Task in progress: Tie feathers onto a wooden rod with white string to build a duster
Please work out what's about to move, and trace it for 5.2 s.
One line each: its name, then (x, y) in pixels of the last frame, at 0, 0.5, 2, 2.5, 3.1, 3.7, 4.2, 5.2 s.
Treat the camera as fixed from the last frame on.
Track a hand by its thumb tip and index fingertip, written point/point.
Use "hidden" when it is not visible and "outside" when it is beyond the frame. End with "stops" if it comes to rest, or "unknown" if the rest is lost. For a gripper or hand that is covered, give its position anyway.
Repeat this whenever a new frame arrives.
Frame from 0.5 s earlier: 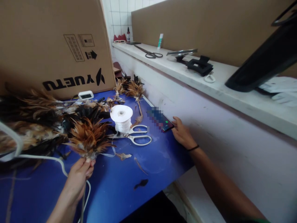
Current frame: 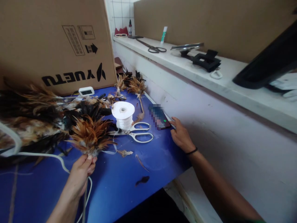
right hand: (173, 130)/(171, 117) (174, 128)/(164, 120) (167, 127)/(159, 121) (173, 125)/(164, 118) (174, 122)/(166, 112) (172, 118)/(168, 112) (166, 106)/(167, 108) (173, 124)/(163, 122)

